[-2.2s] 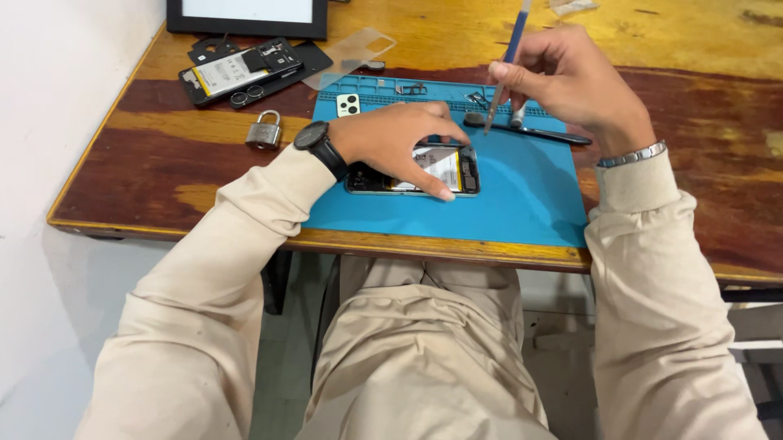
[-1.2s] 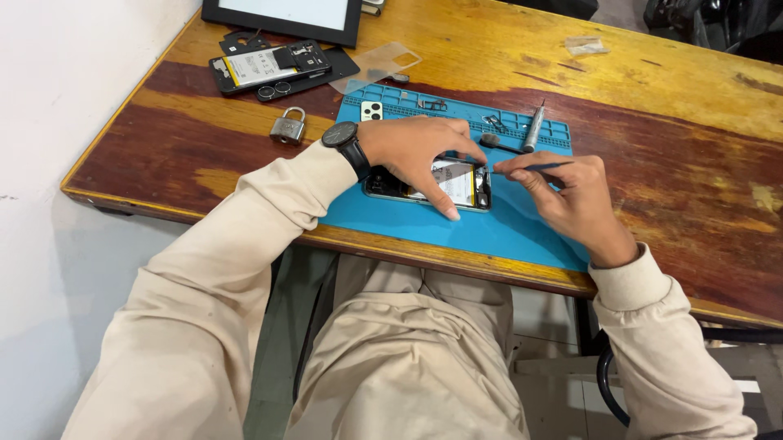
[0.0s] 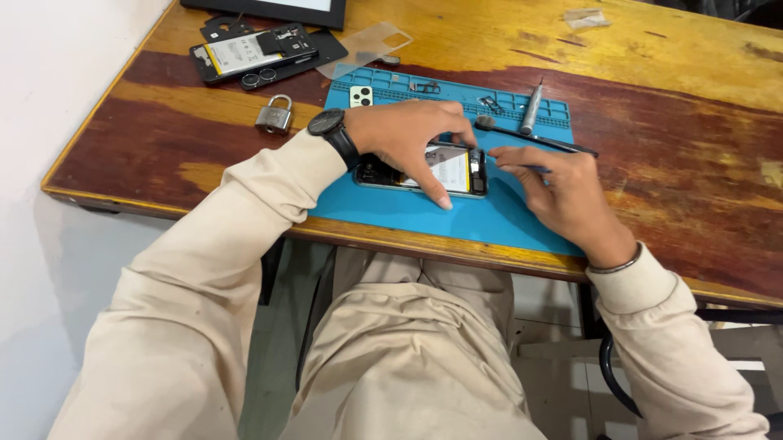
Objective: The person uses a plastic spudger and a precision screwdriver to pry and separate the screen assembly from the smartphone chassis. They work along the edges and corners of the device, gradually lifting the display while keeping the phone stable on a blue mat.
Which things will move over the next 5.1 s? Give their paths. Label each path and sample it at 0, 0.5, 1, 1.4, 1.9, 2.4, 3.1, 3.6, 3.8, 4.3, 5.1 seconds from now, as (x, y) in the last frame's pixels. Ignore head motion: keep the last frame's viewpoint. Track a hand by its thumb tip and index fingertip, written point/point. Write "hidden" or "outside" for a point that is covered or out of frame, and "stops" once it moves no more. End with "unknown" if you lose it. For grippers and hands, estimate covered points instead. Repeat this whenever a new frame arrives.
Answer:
blue-handled pry tool: (520, 165) (525, 162) (527, 163) (523, 158) (522, 161) (526, 153) stops

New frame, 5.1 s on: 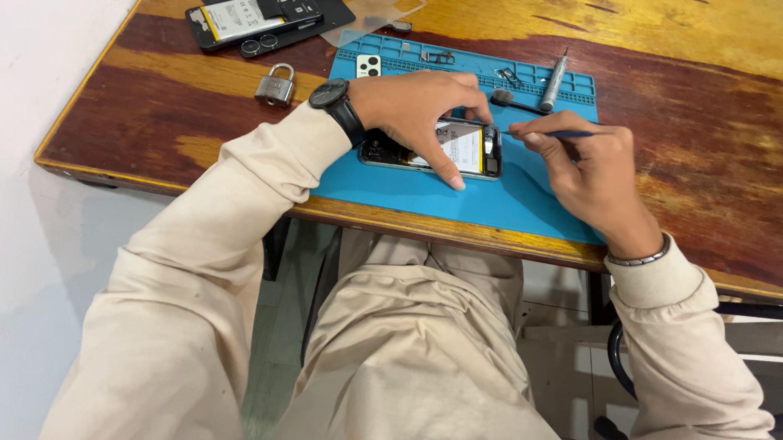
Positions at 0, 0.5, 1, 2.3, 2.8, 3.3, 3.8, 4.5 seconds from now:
blue-handled pry tool: (549, 133) (537, 159) (524, 167) (534, 56) (515, 66) (521, 66) (524, 64) (531, 67)
left hand: (453, 186)/(481, 122) (453, 188)/(486, 122) (457, 189)/(499, 130) (454, 186)/(486, 114) (455, 186)/(484, 118) (456, 185)/(484, 114) (454, 185)/(485, 123) (463, 186)/(496, 113)
right hand: (532, 129)/(526, 128) (518, 153)/(521, 144) (510, 160)/(512, 151) (519, 64)/(514, 83) (502, 80)/(497, 97) (509, 69)/(503, 85) (513, 70)/(507, 86) (518, 75)/(509, 92)

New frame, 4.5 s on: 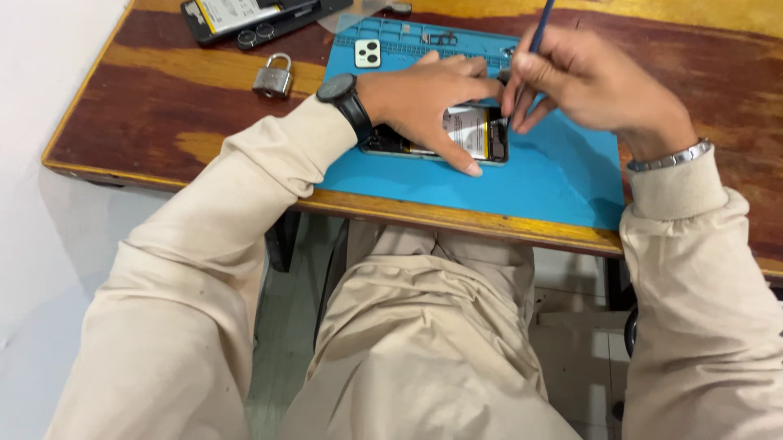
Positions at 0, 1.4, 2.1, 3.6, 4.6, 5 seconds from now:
blue-handled pry tool: (533, 51) (525, 59) (556, 51) (544, 61) stops
left hand: (467, 178)/(499, 102) (467, 177)/(498, 107) (498, 171)/(506, 140) (490, 178)/(505, 144) (489, 178)/(501, 143) (486, 177)/(499, 141)
right hand: (519, 61)/(512, 78) (514, 72)/(508, 97) (536, 64)/(532, 75) (526, 82)/(517, 90) (519, 90)/(513, 97) (522, 86)/(513, 96)

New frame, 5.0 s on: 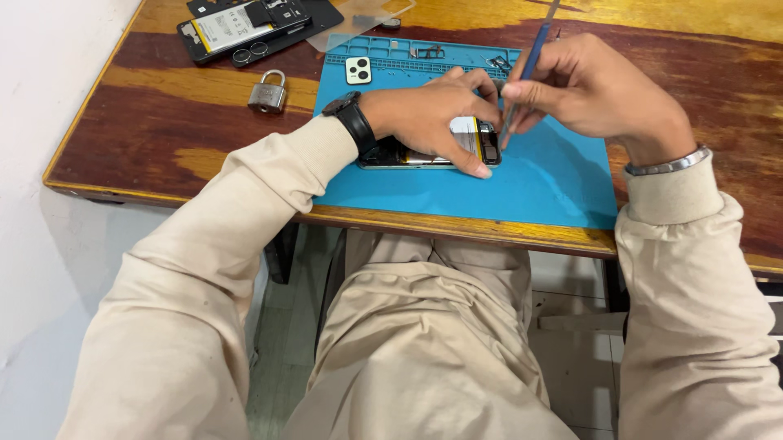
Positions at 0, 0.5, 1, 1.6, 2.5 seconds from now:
blue-handled pry tool: (529, 68) (529, 74) (537, 70) (533, 162) (519, 197)
left hand: (479, 180)/(491, 144) (481, 179)/(495, 148) (481, 180)/(497, 146) (479, 182)/(499, 146) (481, 179)/(495, 119)
right hand: (511, 90)/(503, 100) (512, 87)/(503, 94) (516, 84)/(505, 90) (514, 161)/(509, 142) (507, 198)/(509, 175)

